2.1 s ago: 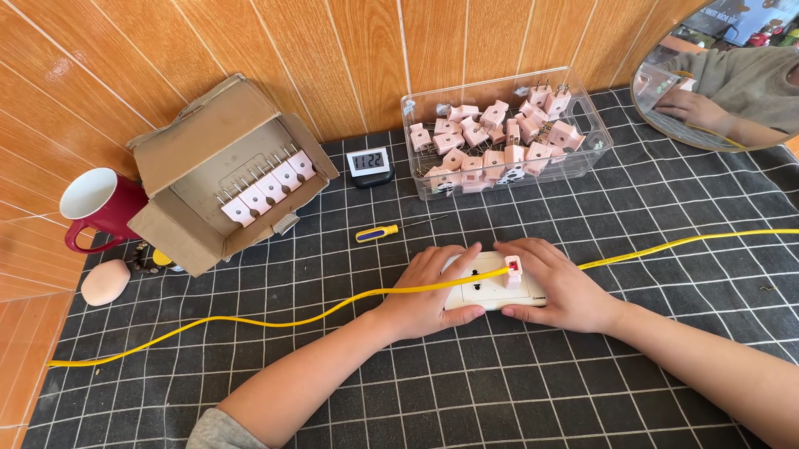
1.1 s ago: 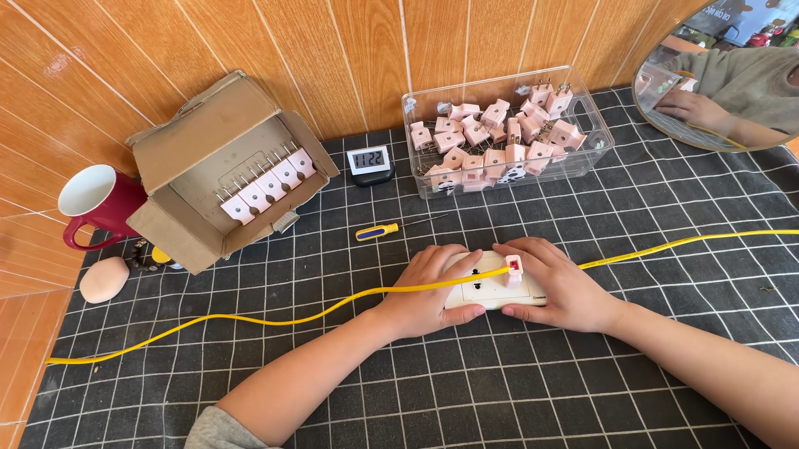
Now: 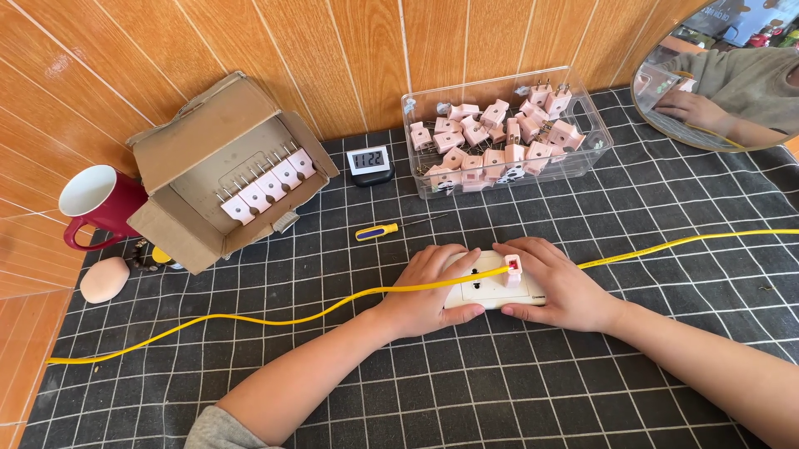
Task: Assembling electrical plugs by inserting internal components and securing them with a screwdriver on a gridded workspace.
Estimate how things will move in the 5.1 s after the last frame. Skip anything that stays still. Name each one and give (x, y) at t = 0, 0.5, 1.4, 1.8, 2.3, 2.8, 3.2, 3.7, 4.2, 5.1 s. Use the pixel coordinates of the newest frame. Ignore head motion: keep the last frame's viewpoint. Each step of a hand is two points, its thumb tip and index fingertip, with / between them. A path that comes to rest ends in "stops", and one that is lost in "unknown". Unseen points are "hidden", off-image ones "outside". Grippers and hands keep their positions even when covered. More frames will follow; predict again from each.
white power socket block: (494, 278) (494, 278) (493, 290) (489, 302) (497, 284) stops
pink plug housing: (512, 268) (512, 268) (514, 294) (501, 320) (473, 270) (487, 270) (476, 277) stops
long yellow cable: (283, 322) (283, 322) (283, 322) (273, 349) (258, 325) (267, 329) (258, 303) (263, 318) stops
left hand: (476, 314)/(480, 250) (477, 313)/(478, 244) (484, 340)/(505, 303) (487, 359)/(516, 337) (468, 293)/(491, 282) (477, 292)/(497, 287) (465, 300)/(479, 300) (478, 318)/(476, 243) (479, 319)/(483, 255) (478, 319)/(480, 246)
right hand: (503, 313)/(497, 249) (503, 314)/(498, 247) (498, 325)/(505, 247) (499, 335)/(502, 268) (501, 319)/(501, 250) (499, 320)/(497, 256) (502, 320)/(499, 254) (504, 321)/(500, 243) stops

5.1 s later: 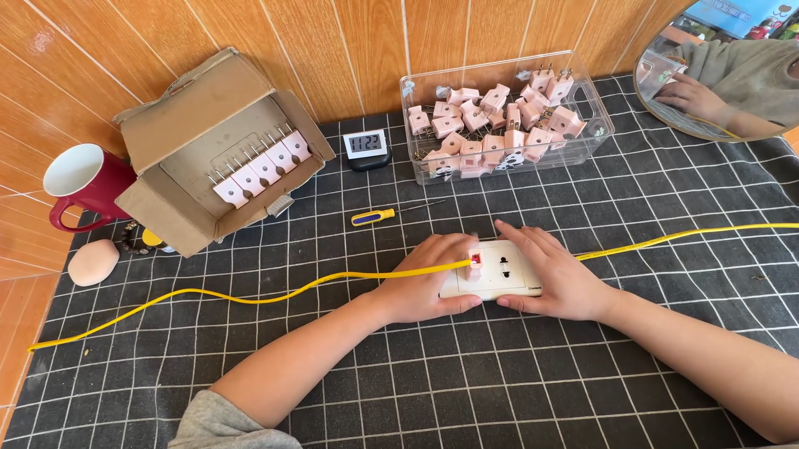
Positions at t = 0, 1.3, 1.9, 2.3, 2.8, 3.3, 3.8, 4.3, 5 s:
white power socket block: (493, 269) (493, 269) (493, 269) (493, 269) (493, 269) (494, 279) (552, 257) (655, 221) (657, 224)
pink plug housing: (474, 263) (474, 263) (474, 263) (474, 263) (474, 263) (470, 284) (459, 256) (459, 237) (512, 236)
long yellow cable: (256, 302) (256, 302) (256, 302) (256, 302) (256, 302) (252, 303) (236, 301) (233, 289) (270, 303)
left hand: (474, 305)/(477, 232) (473, 305)/(477, 231) (472, 305)/(475, 230) (473, 305)/(474, 227) (472, 305)/(476, 232) (479, 299)/(485, 262) (453, 256)/(467, 232) (446, 243)/(453, 220) (481, 297)/(493, 296)
right hand: (498, 307)/(497, 233) (498, 305)/(491, 242) (499, 306)/(497, 237) (499, 306)/(494, 240) (499, 306)/(496, 235) (488, 313)/(491, 242) (557, 297)/(573, 224) (588, 257)/(603, 223) (522, 230)/(497, 231)

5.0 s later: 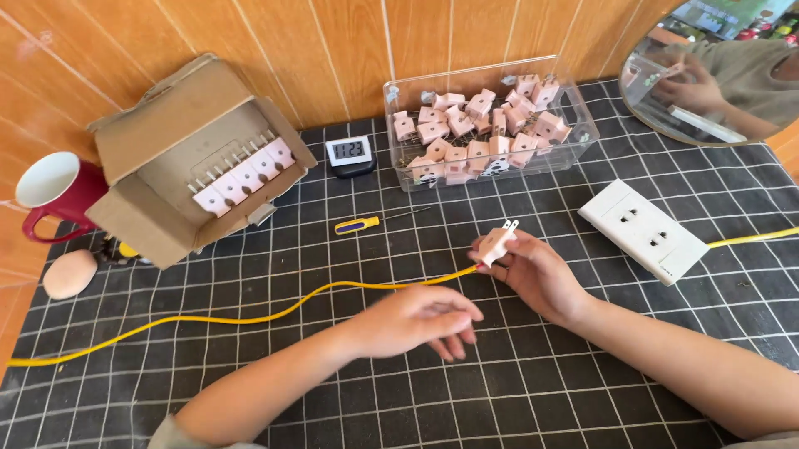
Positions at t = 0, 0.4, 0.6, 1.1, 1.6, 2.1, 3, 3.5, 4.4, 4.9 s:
yellow and blue screwdriver: (372, 221) (373, 226) (389, 215) (420, 250) (428, 251) (421, 247) (419, 250) (418, 244) (417, 242) (413, 250)
left hand: (463, 310)/(477, 308) (367, 237)/(377, 214) (374, 217)/(390, 204) (411, 264)/(433, 252) (419, 264)/(438, 256) (417, 250)/(429, 234) (413, 242)/(424, 235) (417, 249)/(424, 225) (413, 244)/(422, 226) (411, 239)/(418, 236)
right hand: (505, 239)/(481, 241) (515, 229)/(481, 223) (514, 231)/(477, 218) (510, 232)/(476, 218) (504, 238)/(481, 221) (497, 245)/(486, 223) (495, 240)/(484, 224) (493, 243)/(483, 224) (493, 245)/(483, 228) (485, 252)/(477, 233)

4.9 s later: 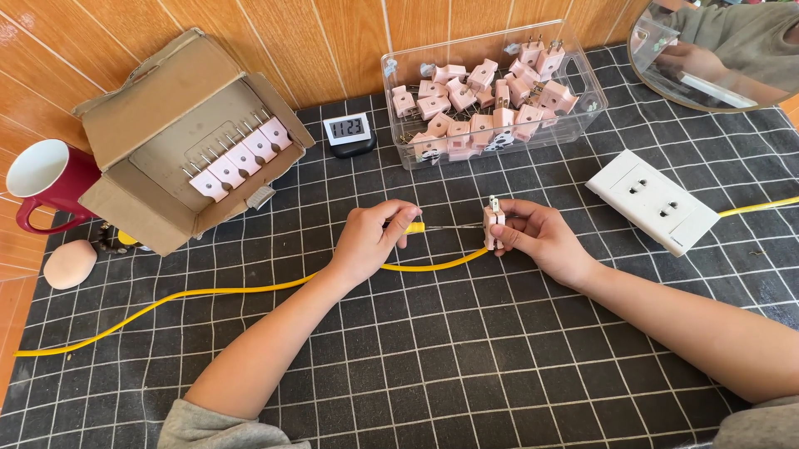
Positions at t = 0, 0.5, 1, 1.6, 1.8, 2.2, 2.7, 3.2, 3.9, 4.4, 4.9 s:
pink plug housing: (494, 228) (497, 218) (501, 215) (500, 211) (499, 214) (499, 215) (497, 217) (497, 215) (501, 216) (509, 224) (505, 220)
yellow and blue screwdriver: (417, 227) (421, 224) (423, 220) (425, 224) (427, 228) (426, 228) (425, 228) (423, 219) (423, 225) (433, 254) (449, 283)
left hand: (414, 215)/(422, 212) (415, 215)/(423, 217) (424, 223)/(430, 208) (419, 228)/(432, 216) (415, 233)/(439, 225) (414, 234)/(437, 227) (426, 235)/(434, 215) (418, 225)/(431, 203) (420, 221)/(426, 218) (439, 256)/(443, 238) (447, 277)/(451, 266)
right hand: (490, 228)/(482, 209) (498, 216)/(488, 200) (496, 220)/(495, 201) (513, 215)/(488, 188) (513, 217)/(486, 189) (513, 219)/(487, 190) (507, 222)/(488, 192) (505, 221)/(488, 194) (503, 215)/(488, 198) (502, 221)/(490, 210) (507, 210)/(486, 200)

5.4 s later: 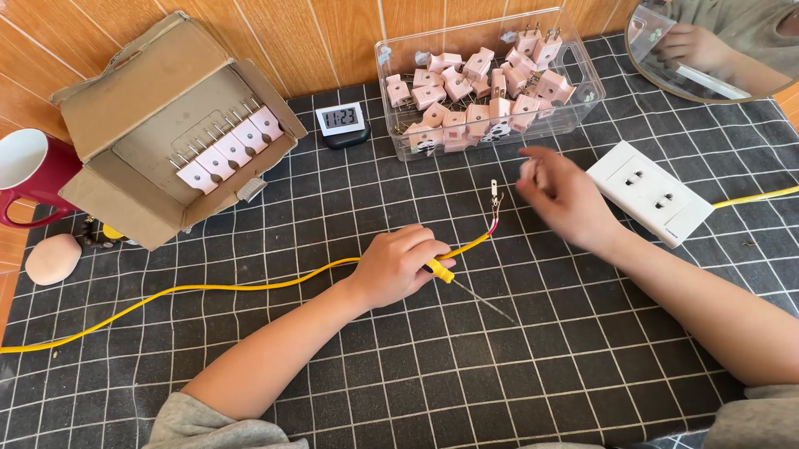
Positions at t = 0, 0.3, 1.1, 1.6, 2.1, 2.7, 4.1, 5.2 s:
long yellow cable: (248, 287) (250, 286) (251, 287) (253, 287) (252, 286) (252, 285) (250, 284) (217, 247)
yellow and blue screwdriver: (444, 274) (445, 273) (431, 215) (425, 219) (431, 227) (433, 220) (419, 221) (437, 250)
metal plug prong: (494, 192) (494, 193) (509, 193) (510, 196) (511, 199) (512, 198) (505, 202) (494, 217)
left hand: (446, 266)/(447, 255) (441, 268)/(447, 254) (426, 229)/(434, 211) (414, 226)/(430, 220) (427, 232)/(436, 222) (430, 227)/(441, 210) (412, 207)/(419, 207) (440, 250)/(442, 234)
right hand: (524, 183)/(523, 152) (519, 199)/(521, 161) (511, 198)/(501, 198) (513, 199)/(504, 199) (511, 205)/(506, 205) (512, 202)/(509, 200) (507, 207)/(501, 205) (499, 226)/(492, 225)

